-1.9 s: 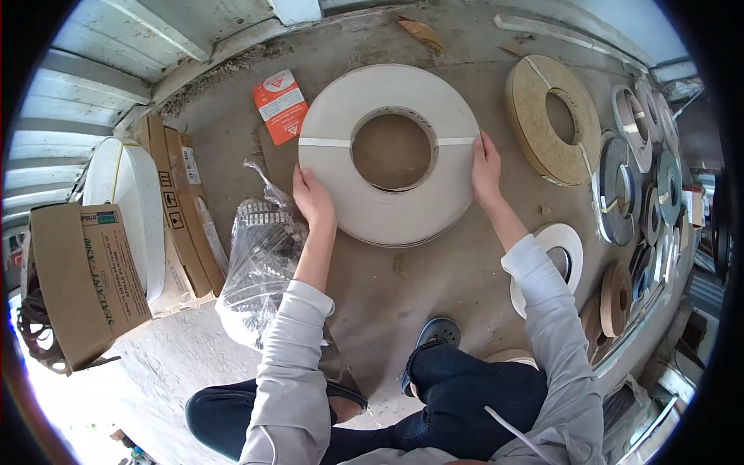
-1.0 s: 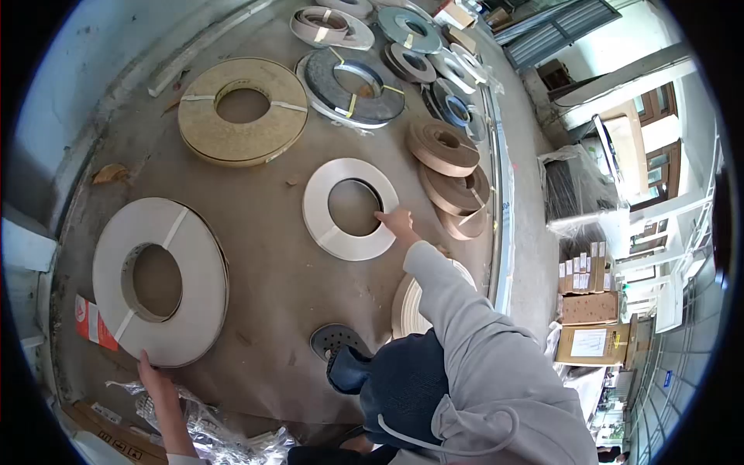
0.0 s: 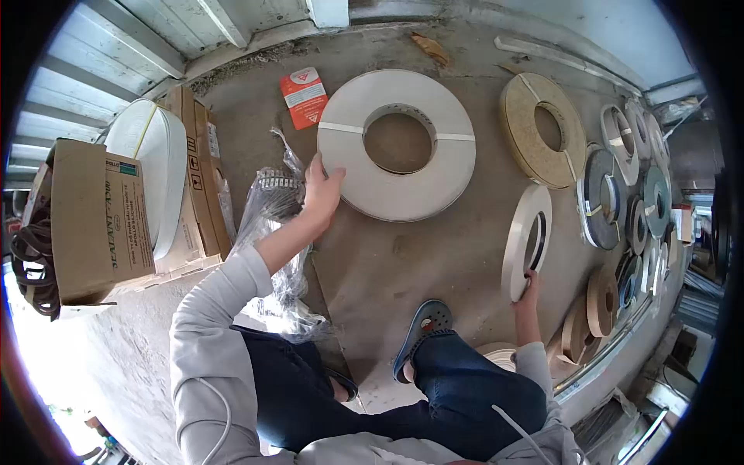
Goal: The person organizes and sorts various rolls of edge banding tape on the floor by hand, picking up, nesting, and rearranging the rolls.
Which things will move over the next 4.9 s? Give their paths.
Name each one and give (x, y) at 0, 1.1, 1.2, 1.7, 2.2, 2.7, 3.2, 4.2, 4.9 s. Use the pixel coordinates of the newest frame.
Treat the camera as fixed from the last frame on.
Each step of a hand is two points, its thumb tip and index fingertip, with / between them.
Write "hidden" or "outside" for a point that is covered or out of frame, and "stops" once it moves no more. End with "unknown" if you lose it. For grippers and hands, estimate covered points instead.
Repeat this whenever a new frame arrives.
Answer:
thin white edge banding roll: (528, 242) (398, 139) stops
thick cream edge banding roll: (500, 356) (500, 356) (500, 356) (500, 356) (500, 356) (500, 356) (500, 356) (500, 356) (480, 387)
left hand: (338, 167)/(326, 153) (353, 170)/(324, 146) (357, 169)/(321, 143) (361, 170)/(332, 138) (355, 161)/(330, 134) (370, 148)/(351, 109) (395, 216)/(391, 180) (401, 274)/(412, 230) (389, 306)/(403, 279)
right hand: (529, 269)/(521, 269) (443, 149)/(473, 133) (446, 148)/(472, 136) (440, 152)/(471, 133) (437, 143)/(470, 132) (445, 148)/(471, 134) (426, 183)/(426, 165) (554, 357)/(553, 355) (470, 400)/(459, 421)

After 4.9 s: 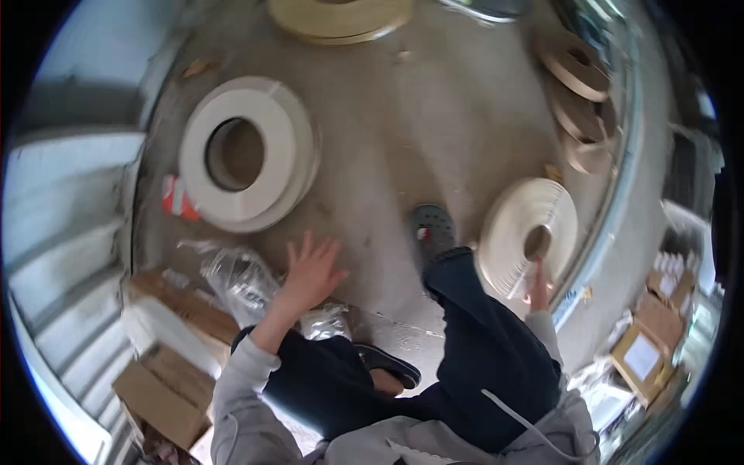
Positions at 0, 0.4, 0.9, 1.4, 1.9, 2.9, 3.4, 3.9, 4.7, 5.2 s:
thin white edge banding roll: (235, 155) (235, 155) (235, 155) (235, 155) (235, 155) (235, 155) (235, 155) (235, 155) (258, 206) (344, 261)
thick cream edge banding roll: (531, 241) (522, 227) (524, 222) (519, 223) (525, 220) (532, 221) (483, 202) (394, 152) (397, 125) (420, 114)
left hand: (342, 274)/(335, 243) (378, 264)/(378, 235) (485, 227)/(474, 199) (477, 230)/(462, 196) (508, 217)/(503, 200) (538, 227)/(538, 219) (477, 212)/(491, 211) (378, 165)/(394, 162) (234, 244)/(195, 247) (316, 251)/(308, 213)
right hand: (533, 259)/(546, 281) (516, 268)/(512, 276) (541, 235)/(563, 245) (555, 219)/(561, 236) (535, 219)/(561, 214) (581, 224)/(606, 217) (538, 240)/(551, 184) (469, 189)/(470, 134) (473, 116)/(467, 61) (501, 97)/(488, 52)

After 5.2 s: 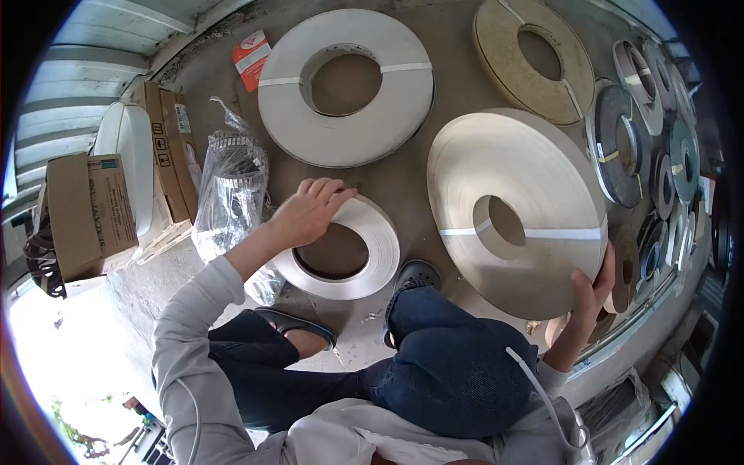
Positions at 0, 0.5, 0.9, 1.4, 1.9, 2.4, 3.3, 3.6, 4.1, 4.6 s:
thin white edge banding roll: (335, 246) (336, 238) (336, 238) (336, 238) (336, 238) (336, 238) (335, 238) (338, 238) (326, 150) (326, 85)
thick cream edge banding roll: (514, 216) (482, 243) (418, 158) (337, 79) stops
left hand: (325, 220)/(351, 188) (412, 221)/(408, 176) (305, 165)/(317, 161) (241, 100)/(242, 106) (249, 105)/(255, 106) (249, 101)/(254, 104) (305, 234)/(287, 197) (302, 231)/(279, 198) (278, 148)/(238, 114) (284, 89)/(244, 73)
right hand: (577, 272)/(597, 231) (557, 317)/(570, 286) (522, 149)/(509, 143) (420, 48)/(434, 52) (430, 68)/(426, 63) (430, 76)/(427, 63) (378, 225)/(394, 186) (368, 231)/(379, 187) (364, 117)/(360, 56) (371, 70)/(381, 26)

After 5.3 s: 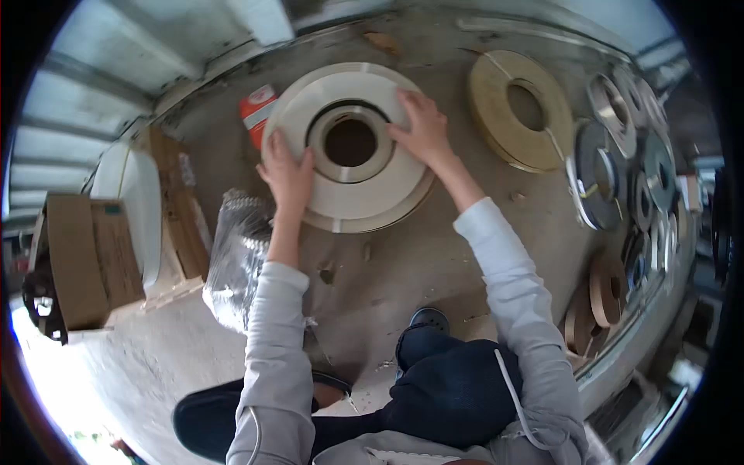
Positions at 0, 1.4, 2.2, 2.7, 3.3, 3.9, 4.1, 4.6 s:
left hand: (309, 150)/(275, 130) (306, 150)/(274, 129) (129, 209)/(116, 183) (178, 380)/(122, 350) (353, 420)/(277, 390) (398, 245)/(339, 236) (420, 293)/(364, 276) (635, 221)/(615, 196)
right hand: (393, 129)/(401, 91) (390, 129)/(399, 89) (493, 246)/(494, 228) (488, 443)/(500, 440) (542, 424)/(541, 425) (592, 244)/(592, 251) (583, 217)/(580, 221) (592, 152)/(588, 154)

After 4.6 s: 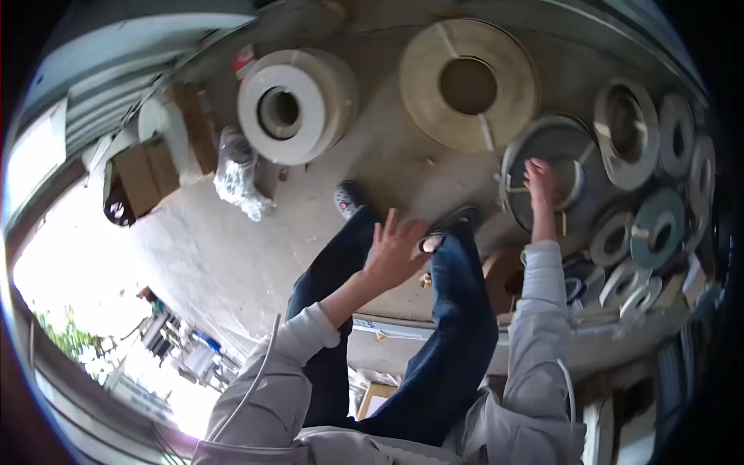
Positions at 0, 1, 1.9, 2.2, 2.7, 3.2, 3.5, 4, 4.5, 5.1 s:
dry brown leaf: (551, 195) (551, 195) (551, 195) (551, 195) (551, 195) (551, 195) (551, 195) (551, 195) (551, 195) (559, 162)
left hand: (427, 255)/(425, 224) (404, 179)/(396, 142) (499, 120)/(492, 109) (502, 115)/(493, 105) (504, 116)/(493, 104) (353, 49)/(331, 45) (327, 54)/(305, 48) (329, 47)/(303, 46) (381, 51)/(345, 33) (381, 44)/(347, 20)
right hand: (525, 161)/(528, 158) (522, 67)/(534, 69) (528, 71)/(531, 83) (534, 79)/(530, 84) (532, 79)/(534, 84) (469, 158)/(467, 133) (475, 148)/(479, 122) (440, 158)/(447, 150) (536, 194)/(539, 190) (557, 170)/(561, 168)

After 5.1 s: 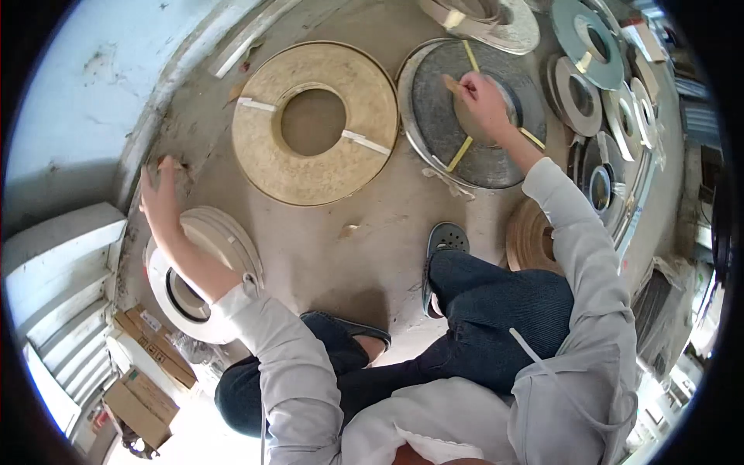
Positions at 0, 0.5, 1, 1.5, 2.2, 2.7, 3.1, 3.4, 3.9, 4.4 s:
clear plastic bag of parts: (198, 355) (198, 355) (198, 355) (198, 355) (212, 391) stops
red and white packet: (149, 264) (149, 264) (149, 264) (149, 264) (149, 264) (149, 264) (149, 264) (150, 262) (123, 282) (245, 149)
dry brown leaf: (453, 85) hidden hidden hidden (321, 190) hidden hidden hidden hidden (347, 248)
left hand: (167, 157)/(144, 164) (170, 207)/(147, 173) (181, 254)/(166, 231) (305, 295)/(297, 273) (209, 423)/(205, 423) (177, 372)/(168, 370) (153, 276)/(150, 282) (150, 271)/(149, 273) (119, 292)/(119, 284) (153, 273)/(153, 252)
right hand: (460, 92)/(462, 86) (362, 169)/(367, 168) (336, 192)/(340, 188) (340, 198)/(334, 195) (319, 201)/(308, 196) (325, 297)/(317, 287) (360, 286)/(358, 274) (365, 284)/(363, 272) (222, 252)/(212, 244) (245, 159)/(242, 155)

